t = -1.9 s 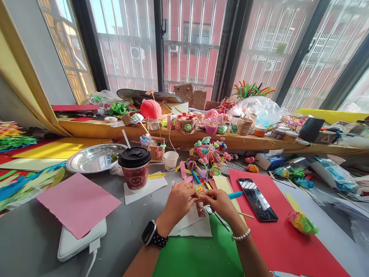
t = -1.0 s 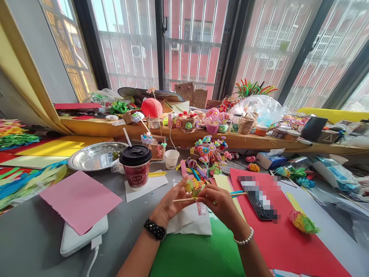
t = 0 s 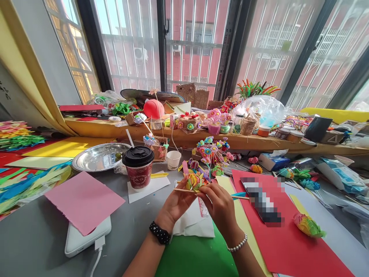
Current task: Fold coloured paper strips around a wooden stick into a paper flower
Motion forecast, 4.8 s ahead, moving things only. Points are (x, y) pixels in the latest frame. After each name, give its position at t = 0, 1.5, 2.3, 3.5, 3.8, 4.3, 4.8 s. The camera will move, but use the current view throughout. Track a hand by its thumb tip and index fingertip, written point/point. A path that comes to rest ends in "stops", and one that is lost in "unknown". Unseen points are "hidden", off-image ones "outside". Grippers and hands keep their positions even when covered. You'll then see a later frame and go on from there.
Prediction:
thin wooden stick: (210, 194) (212, 191) (213, 193) (213, 192) (212, 193) (216, 198) (219, 197)
right hand: (200, 193)/(199, 192) (204, 193)/(204, 190) (203, 193)/(204, 192) (202, 193)/(205, 192) (202, 192)/(205, 193) (203, 194)/(206, 189) (205, 194)/(208, 185)

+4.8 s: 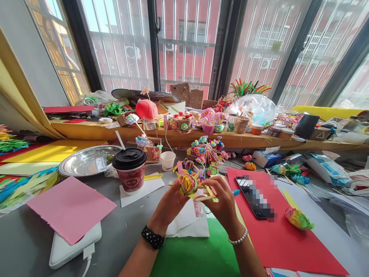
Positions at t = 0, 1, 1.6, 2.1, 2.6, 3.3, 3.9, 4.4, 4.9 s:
multicoloured paper flower: (188, 185) (196, 190) (195, 187) (187, 182) (192, 184) (193, 191) (193, 195) (194, 195) (196, 204)
thin wooden stick: (213, 197) (209, 208) (211, 202) (209, 204) (211, 206) (209, 203) (204, 202) (204, 202) (209, 202)
left hand: (182, 179)/(190, 176) (191, 187)/(197, 183) (192, 186)/(193, 182) (182, 175)/(182, 170) (193, 184)/(191, 176) (197, 193)/(200, 184) (195, 195)/(199, 189) (196, 194)/(197, 191) (195, 194)/(197, 196)
right hand: (199, 195)/(202, 186) (201, 193)/(204, 200) (199, 193)/(203, 197) (198, 193)/(197, 185) (199, 193)/(201, 191) (203, 189)/(199, 187) (198, 191)/(196, 190) (197, 192)/(196, 189) (199, 193)/(200, 196)

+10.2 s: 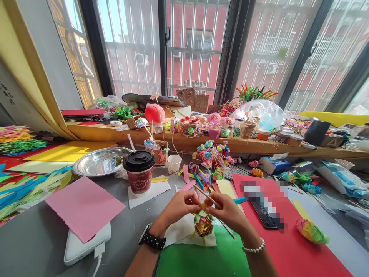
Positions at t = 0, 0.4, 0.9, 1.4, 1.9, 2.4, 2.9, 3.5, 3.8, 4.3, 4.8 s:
multicoloured paper flower: (203, 223) (203, 223) (203, 223) (204, 224) (206, 203) (203, 201) stops
thin wooden stick: (216, 204) (216, 204) (217, 204) (218, 204) (224, 194) (223, 196) (223, 196) (219, 194) (219, 195) (219, 199) (219, 199)
left hand: (202, 210)/(199, 207) (205, 209)/(200, 207) (204, 209)/(200, 207) (206, 210)/(200, 209) (210, 207)/(208, 198) (210, 210)/(208, 200) (211, 210)/(210, 191) (208, 206)/(206, 194) (209, 208)/(206, 196) stops
right hand: (205, 209)/(206, 208) (206, 209)/(206, 208) (205, 209)/(206, 208) (206, 210)/(206, 209) (211, 195)/(211, 193) (209, 197)/(208, 197) (211, 196)/(209, 196) (210, 194)/(207, 193) (211, 193)/(207, 194) (212, 195)/(207, 195) (211, 196)/(207, 198)

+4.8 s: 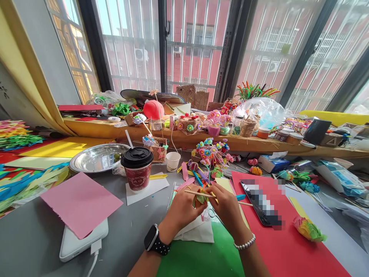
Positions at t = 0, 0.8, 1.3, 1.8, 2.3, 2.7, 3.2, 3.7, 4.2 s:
multicoloured paper flower: (201, 198) (201, 208) (200, 212) (199, 212) (200, 211) (202, 198) (202, 201) (201, 198) (200, 198)
left hand: (206, 205)/(206, 196) (201, 194)/(201, 198) (201, 199)/(200, 199) (199, 198)/(200, 200) (201, 198)/(200, 198) (206, 201)/(205, 191) (208, 206)/(207, 195) (208, 210)/(205, 187) (209, 205)/(204, 195)
right hand: (209, 194)/(205, 196) (207, 196)/(205, 199) (203, 199)/(203, 202) (204, 198)/(204, 202) (205, 196)/(206, 202) (208, 190)/(208, 194) stops

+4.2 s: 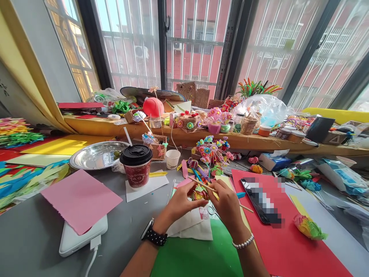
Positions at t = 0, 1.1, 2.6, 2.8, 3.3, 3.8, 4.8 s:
multicoloured paper flower: (199, 195) (196, 189) (191, 180) (188, 183) (192, 185) (196, 187) (195, 193)
thin wooden stick: (219, 193) (219, 193) (207, 199) (209, 200) (218, 193) (218, 188) (218, 203)
left hand: (209, 202)/(204, 192) (202, 192)/(195, 170) (188, 176)/(198, 180) (194, 182)/(198, 187) (199, 187)/(196, 182) (200, 196)/(198, 179) (198, 208)/(201, 187)
right hand: (210, 188)/(207, 191) (208, 187)/(200, 187) (197, 198)/(196, 176) (198, 198)/(195, 180) (208, 194)/(201, 181) (214, 188)/(210, 185) (202, 201)/(201, 202)

